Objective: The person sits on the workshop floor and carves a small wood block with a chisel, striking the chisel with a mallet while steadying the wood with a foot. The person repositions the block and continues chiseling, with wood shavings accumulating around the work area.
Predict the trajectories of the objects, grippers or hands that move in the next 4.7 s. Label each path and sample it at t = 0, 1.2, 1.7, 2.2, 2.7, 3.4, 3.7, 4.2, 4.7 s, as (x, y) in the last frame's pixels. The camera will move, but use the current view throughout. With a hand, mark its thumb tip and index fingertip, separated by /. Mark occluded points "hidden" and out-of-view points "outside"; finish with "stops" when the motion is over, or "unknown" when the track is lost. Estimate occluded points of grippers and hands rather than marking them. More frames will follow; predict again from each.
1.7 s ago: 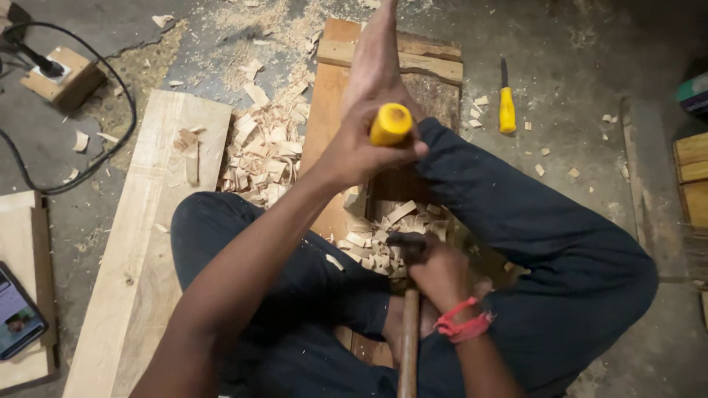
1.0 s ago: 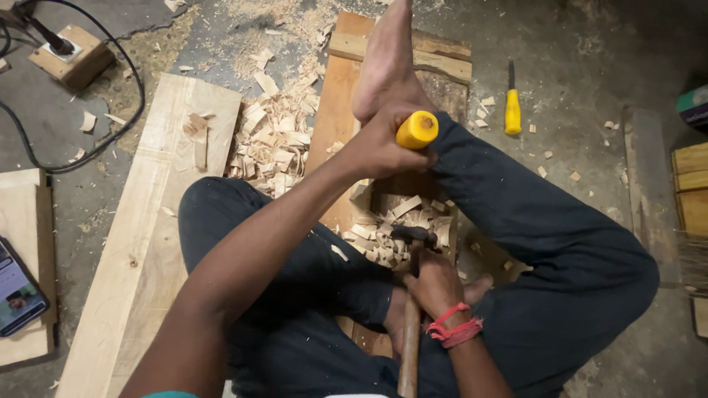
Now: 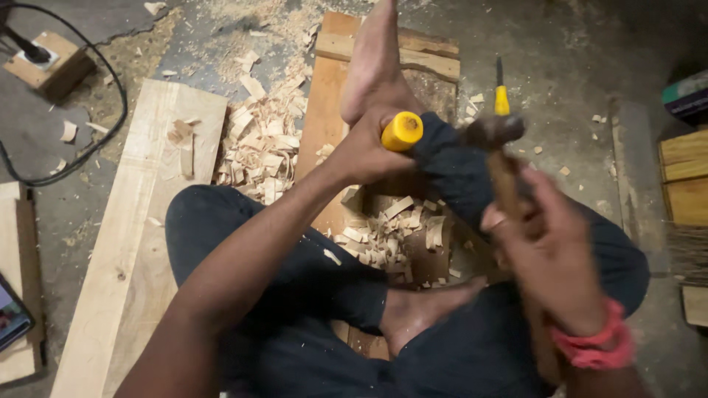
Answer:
large chisel with thick yellow handle: (397, 136) (390, 139) (393, 141) (386, 147) (384, 155) (394, 155) (399, 234) (389, 129) (406, 144)
hammer with wooden handle: (518, 232) (560, 120) (487, 155) (450, 155) (442, 168) (525, 143) (492, 203) (544, 230) (529, 245)
left hand: (416, 163)/(423, 145) (409, 165)/(411, 147) (410, 167)/(407, 152) (401, 166)/(404, 149) (400, 177)/(404, 158) (407, 182)/(412, 169) (406, 251)/(404, 229) (416, 152)/(408, 138) (420, 170)/(425, 148)
right hand: (495, 219)/(512, 167) (538, 179)/(564, 82) (496, 193)/(487, 115) (470, 193)/(454, 124) (461, 200)/(451, 133) (494, 169)/(540, 86) (464, 207)/(493, 135) (510, 235)/(532, 187) (498, 250)/(523, 197)

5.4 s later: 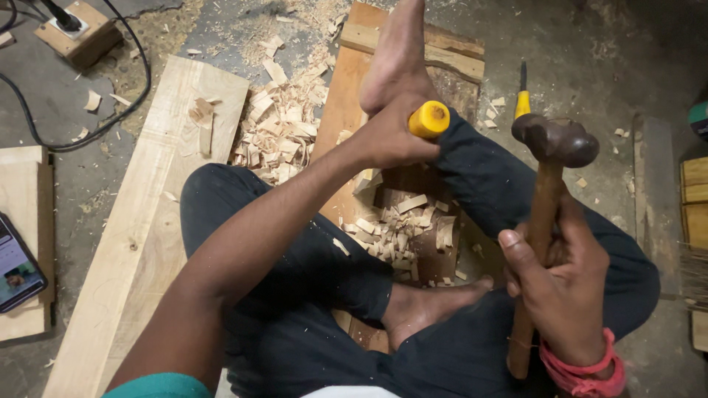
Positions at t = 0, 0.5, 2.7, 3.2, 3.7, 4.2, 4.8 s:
large chisel with thick yellow handle: (424, 124) (415, 124) hidden hidden (402, 121) (419, 130) (419, 135)
hammer with wooden handle: (539, 232) (536, 210) (452, 176) (446, 179) (523, 220) (542, 226) (584, 151)
left hand: (437, 150)/(440, 138) (431, 148)/(435, 132) (411, 165)/(415, 138) (405, 174)/(410, 153) (426, 134)/(418, 116) (436, 156)/(437, 144) (434, 159)/(431, 128)
right hand: (506, 235)/(533, 181) (503, 216)/(541, 141) (491, 178)/(494, 150) (458, 189)/(463, 168) (487, 219)/(495, 206) (509, 219)/(520, 198) (527, 141)/(543, 121)

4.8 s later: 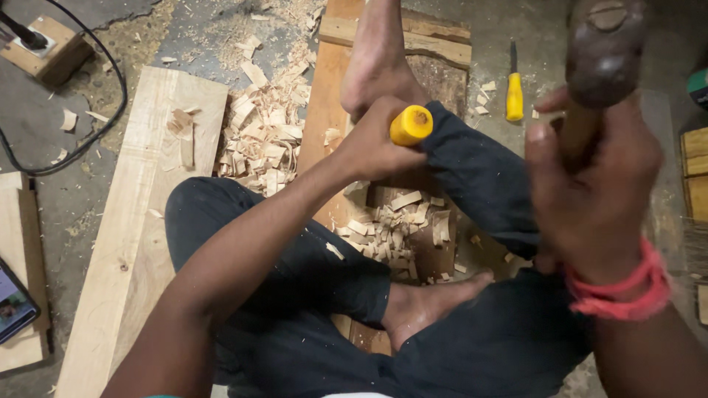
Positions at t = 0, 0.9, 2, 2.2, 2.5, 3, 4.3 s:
large chisel with thick yellow handle: (406, 129) (395, 127) (399, 114) (409, 124) (411, 121) (404, 129) (388, 146)
hammer with wooden handle: (577, 138) (489, 139) (565, 128) (574, 136) (581, 145) (566, 132) (442, 174)
left hand: (424, 153)/(418, 121) (416, 154)/(410, 119) (417, 140)/(416, 90) (425, 146)/(420, 107) (427, 146)/(427, 119) (424, 154)/(420, 128) (407, 178)/(414, 148)
right hand: (516, 131)/(532, 108) (491, 149)/(491, 126) (524, 124)/(534, 111) (529, 126)/(538, 119) (536, 134)/(545, 127) (527, 125)/(536, 110) (445, 187)/(448, 153)

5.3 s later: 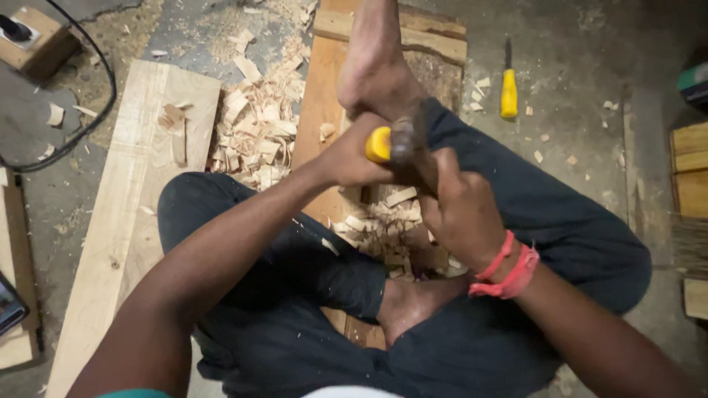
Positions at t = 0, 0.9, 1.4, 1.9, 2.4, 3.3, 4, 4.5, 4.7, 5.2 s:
large chisel with thick yellow handle: (377, 146) (375, 149) (376, 137) (374, 141) (376, 263) (341, 117) (187, 119) (229, 107) (256, 109) (285, 113)
hammer with wooden handle: (429, 177) (584, 186) (588, 132) (585, 167) (449, 291) (397, 298) stops
small pale wood block: (351, 193) (351, 193) (351, 193) (351, 193) (351, 193) (395, 188) (349, 134) (346, 107) (350, 104) (360, 120)
left hand: (399, 177)/(408, 157) (387, 176)/(388, 160) (391, 160)/(387, 153) (387, 167)/(385, 154) (388, 278)/(381, 252) (368, 136)/(342, 125) (205, 129)/(203, 106) (278, 101)/(257, 107) (301, 105)/(281, 114) (323, 112)/(306, 118)
right hand: (433, 185)/(440, 154) (611, 109)/(598, 141) (542, 103)/(556, 92) (487, 137)/(496, 107) (414, 244)/(413, 216) (391, 159)/(375, 153) (354, 147)/(376, 103) (346, 121)/(362, 102) (344, 124)/(356, 107) (346, 126)/(355, 129)

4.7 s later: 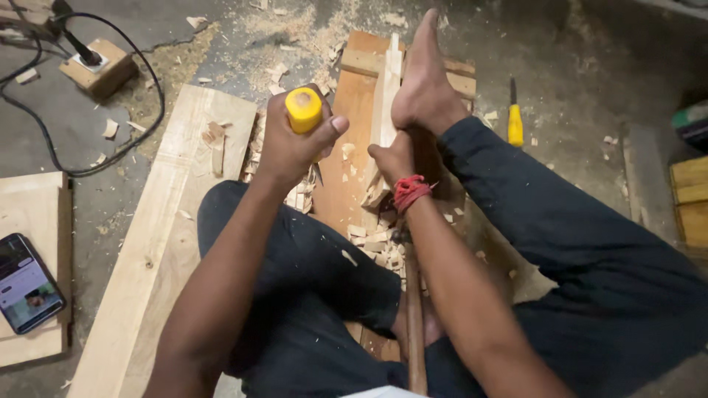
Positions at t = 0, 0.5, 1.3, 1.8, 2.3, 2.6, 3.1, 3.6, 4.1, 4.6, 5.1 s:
large chisel with thick yellow handle: (306, 122) (326, 128) (347, 133) (382, 148) (397, 149) (390, 147) (397, 152) (404, 157) (404, 156) (395, 157) (398, 162)
hammer with wooden handle: (414, 307) (414, 307) (414, 307) (442, 300) (511, 182) (455, 135) (432, 147) (439, 156) (442, 157) (449, 149) (461, 159)
small pale wood block: (385, 119) (390, 135) (384, 77) stops
left hand: (345, 119)/(326, 127) (359, 128)/(343, 133) (378, 141)/(357, 128) (417, 157)/(400, 161) (432, 157)/(414, 158) (421, 159)/(410, 156) (414, 168)/(414, 159) (420, 172)/(417, 163) (420, 174)/(418, 162) (422, 170)/(413, 164) (422, 180)/(415, 170)
right hand: (368, 145)/(378, 131) (369, 147)/(377, 151) (396, 180)/(396, 184) (424, 270)/(427, 254) (489, 193)/(503, 147) (453, 166)/(451, 116) (431, 169)/(416, 118) (442, 178)/(436, 142) (457, 178)/(452, 154) (463, 169)/(460, 149) (469, 181)/(469, 163)

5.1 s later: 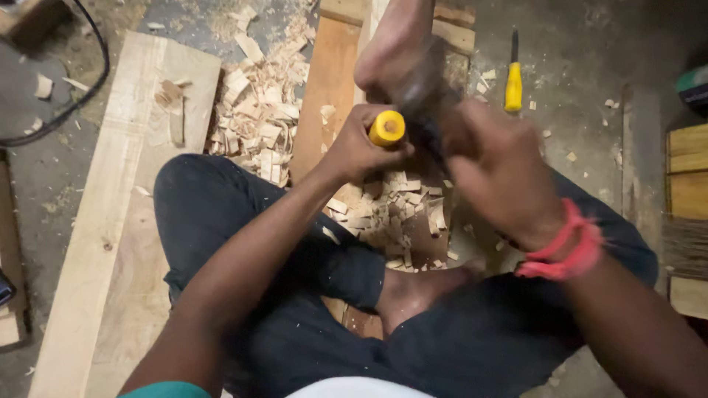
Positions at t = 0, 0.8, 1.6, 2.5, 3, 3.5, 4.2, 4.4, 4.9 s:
large chisel with thick yellow handle: (384, 132) (363, 138) (376, 142) (354, 119) (379, 123) (372, 124) stops
hammer with wooden handle: (459, 138) (416, 163) (505, 148) (450, 235) (355, 156) (340, 133) (341, 130) (334, 138) (367, 143)
left hand: (411, 153)/(403, 141) (395, 165)/(394, 150) (402, 159)/(388, 152) (389, 132)/(373, 136) (408, 143)/(394, 136) (398, 144)/(394, 138) (396, 148)/(397, 137) (395, 152)/(396, 133) (398, 153)/(396, 142)
right hand: (465, 158)/(466, 136) (421, 168)/(422, 139) (453, 150)/(461, 126) (454, 223)/(453, 210) (431, 162)/(434, 138) (425, 150)/(428, 124) (424, 157)/(428, 128) (420, 156)/(426, 129) (430, 168)/(430, 140)

